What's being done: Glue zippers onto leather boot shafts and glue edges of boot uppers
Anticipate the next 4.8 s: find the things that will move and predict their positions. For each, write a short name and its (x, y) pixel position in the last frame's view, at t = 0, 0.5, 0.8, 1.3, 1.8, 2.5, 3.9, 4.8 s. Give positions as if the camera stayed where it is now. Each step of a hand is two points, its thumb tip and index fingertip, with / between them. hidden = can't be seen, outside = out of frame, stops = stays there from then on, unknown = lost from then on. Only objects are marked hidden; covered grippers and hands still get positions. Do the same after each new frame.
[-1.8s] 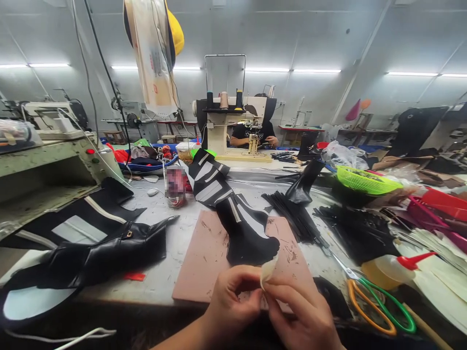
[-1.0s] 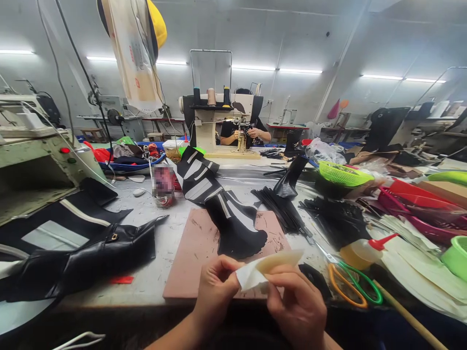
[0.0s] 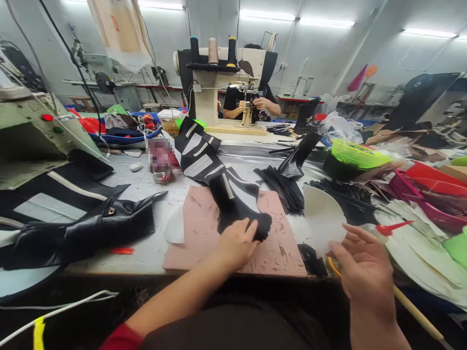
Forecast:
black leather boot upper with pale strips: (237, 204) (246, 210) (243, 205) (241, 206) (241, 206) (241, 206) (219, 223) (219, 220)
white half-moon reinforcement piece: (323, 219) (321, 243) (257, 233) (244, 240) (247, 242) (241, 241) (180, 234) (175, 227)
glue squeeze bottle with red nozzle: (369, 236) (369, 236) (369, 236) (369, 236) (369, 236) (369, 236) (395, 210) (301, 201)
left hand: (249, 243)/(251, 223) (242, 260)/(243, 248) (245, 263)/(242, 253) (233, 240)/(226, 252) (234, 243)/(232, 254) (242, 254)/(251, 245) (261, 234)/(258, 232) (253, 241)/(264, 231)
right hand: (330, 240)/(341, 228) (323, 244)/(328, 233) (265, 240)/(265, 232) (262, 236)/(266, 237) (262, 235)/(265, 240) (256, 244)/(248, 230) (367, 213)/(392, 199) (300, 205)/(301, 202)

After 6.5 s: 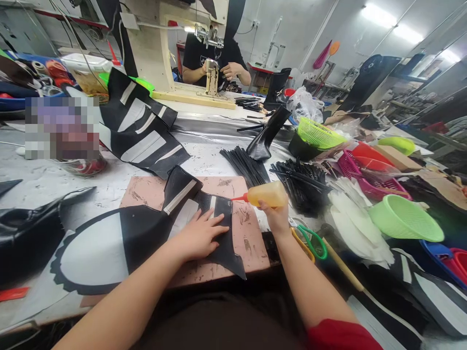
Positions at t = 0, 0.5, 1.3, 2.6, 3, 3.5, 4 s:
white half-moon reinforcement piece: (96, 253) (96, 252) (97, 252) (98, 251) (99, 252) (98, 253) (106, 258)
glue squeeze bottle with red nozzle: (266, 195) (266, 195) (267, 197) (271, 218) (271, 224) (275, 227) (300, 242)
right hand: (260, 200)/(274, 192) (259, 200)/(274, 191) (261, 202)/(273, 193) (271, 225)/(274, 213) (272, 233)/(275, 217) (275, 240)/(276, 211) (307, 248)/(296, 232)

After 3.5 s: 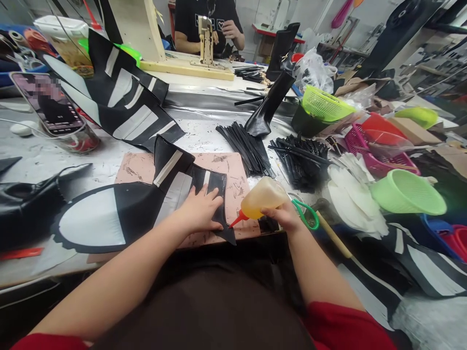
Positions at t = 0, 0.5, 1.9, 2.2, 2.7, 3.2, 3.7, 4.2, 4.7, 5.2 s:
black leather boot upper with pale strips: (161, 199) (159, 203) (165, 197) (164, 196) (166, 197) (166, 197) (166, 195) stops
white half-moon reinforcement piece: (91, 221) (97, 224) (194, 159) stops
glue squeeze bottle with red nozzle: (262, 198) (286, 212) (265, 179) (240, 163) (238, 163) (240, 171) (244, 190) (249, 201) (245, 221) (246, 227)
left hand: (221, 229)/(220, 203) (210, 212)/(201, 193) (206, 219)/(204, 197) (206, 220)/(204, 193) (206, 220)/(203, 194) (207, 221)/(204, 194) (202, 232)/(206, 195) (199, 239)/(206, 193) (199, 245)/(206, 191) (198, 246)/(207, 192)
right hand: (260, 209)/(264, 184) (291, 216)/(284, 203) (261, 185)/(265, 172) (233, 168)/(247, 158) (231, 168)/(246, 159) (233, 179)/(246, 166) (238, 195)/(246, 181) (242, 209)/(251, 195) (240, 228)/(248, 207) (239, 237)/(251, 216)

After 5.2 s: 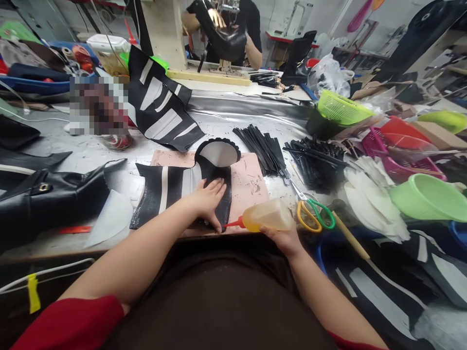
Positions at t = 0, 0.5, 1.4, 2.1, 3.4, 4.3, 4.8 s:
black leather boot upper with pale strips: (191, 185) (191, 185) (209, 184) (382, 151) (352, 148) stops
white half-moon reinforcement piece: (219, 154) (219, 153) (207, 120) hidden hidden hidden hidden
glue squeeze bottle with red nozzle: (266, 216) (267, 201) (414, 248) outside (305, 180) stops
black leather boot upper with pale strips: hidden hidden hidden hidden hidden (382, 283) outside
left hand: (219, 233)/(226, 185) (220, 232)/(225, 186) (218, 155)/(219, 164) (391, 90)/(377, 91) (98, 245)/(97, 232) unknown
right hand: (260, 224)/(270, 207) (260, 210)/(271, 193) (425, 253)/(392, 227) outside (309, 169)/(315, 180) (390, 329)/(382, 317) unknown

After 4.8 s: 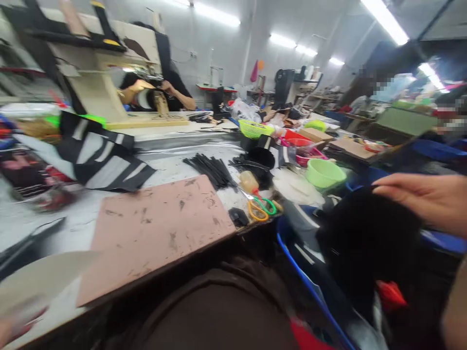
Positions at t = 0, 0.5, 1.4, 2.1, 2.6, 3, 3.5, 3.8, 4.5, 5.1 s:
white half-moon reinforcement piece: hidden (10, 332) (180, 250) (161, 249) (165, 253) (165, 253) (161, 247) (164, 255) (61, 276) (65, 264)
black leather boot upper with pale strips: (361, 248) (269, 229) (169, 208) (169, 208) (169, 208) (169, 208) (169, 208) (169, 208) (128, 227) (124, 231)

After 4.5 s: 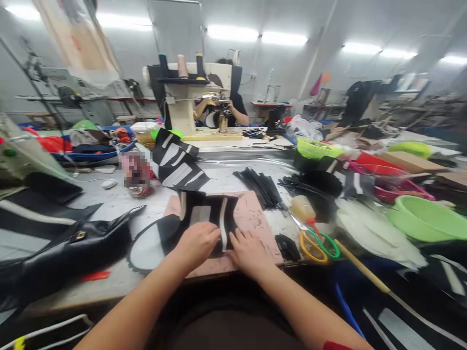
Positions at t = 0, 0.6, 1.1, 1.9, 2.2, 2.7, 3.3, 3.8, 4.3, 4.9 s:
white half-moon reinforcement piece: (147, 247) (150, 238) (145, 239) stops
glue squeeze bottle with red nozzle: (303, 210) (302, 204) (280, 200) (256, 197) (257, 197) (258, 200) (260, 205) (260, 214) (261, 210) (263, 223)
left hand: (210, 236)/(212, 233) (228, 238)/(226, 224) (225, 250)/(227, 225) (224, 255)/(232, 229) (225, 256)/(231, 230) (224, 256)/(228, 230) (224, 256)/(228, 231) (225, 256)/(228, 231) (226, 257)/(229, 231) (235, 262)/(231, 231)
right hand: (227, 251)/(227, 237) (297, 202)/(309, 200) (280, 200)/(278, 201) (249, 199)/(256, 197) (249, 199)/(255, 197) (252, 202)/(256, 203) (252, 208)/(257, 208) (254, 217)/(258, 215) (254, 216)/(262, 212) (259, 232)/(262, 222)

